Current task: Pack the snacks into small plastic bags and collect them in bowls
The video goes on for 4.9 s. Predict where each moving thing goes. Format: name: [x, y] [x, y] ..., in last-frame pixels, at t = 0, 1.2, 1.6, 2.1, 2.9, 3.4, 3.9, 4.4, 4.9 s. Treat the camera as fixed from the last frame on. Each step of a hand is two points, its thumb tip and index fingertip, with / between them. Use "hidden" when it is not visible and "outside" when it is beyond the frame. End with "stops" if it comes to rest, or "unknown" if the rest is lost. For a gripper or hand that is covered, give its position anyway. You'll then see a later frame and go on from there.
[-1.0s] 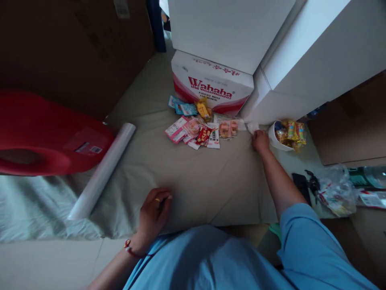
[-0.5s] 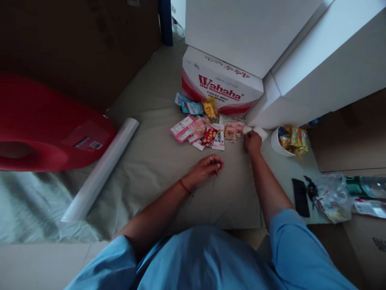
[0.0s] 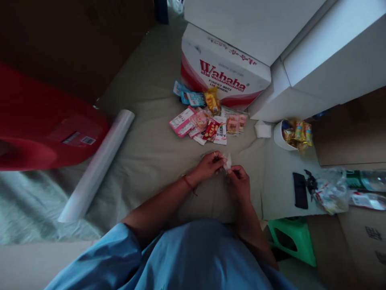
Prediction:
small clear plastic bag: [228, 163] [240, 159] [238, 166] [228, 168] [218, 185] [221, 180] [227, 180] [220, 185] [226, 174]
left hand: [230, 160]/[223, 163] [231, 168]/[223, 168] [214, 146]/[207, 147] [210, 145]/[210, 146] [227, 169]/[223, 167] [221, 162]/[220, 163] [222, 166]/[216, 168] [228, 166]/[221, 169] [226, 160]/[227, 166]
right hand: [228, 171]/[230, 172] [252, 167]/[252, 169] [262, 182]/[262, 182] [240, 181]/[243, 169] [226, 170]/[227, 168] [232, 170]/[235, 165] [245, 163]/[243, 171] [234, 169]/[232, 172] [247, 163]/[244, 164]

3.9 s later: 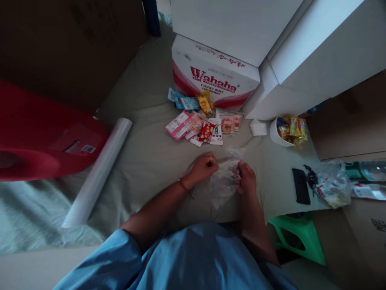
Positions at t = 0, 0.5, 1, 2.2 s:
small clear plastic bag: [224, 179] [217, 184] [222, 174] [217, 170]
left hand: [217, 165]/[212, 168] [223, 165]/[218, 168] [220, 158]/[222, 164] [206, 146]/[203, 152]
right hand: [240, 161]/[240, 170] [230, 167]/[229, 171] [242, 161]/[240, 162] [240, 160]/[238, 162]

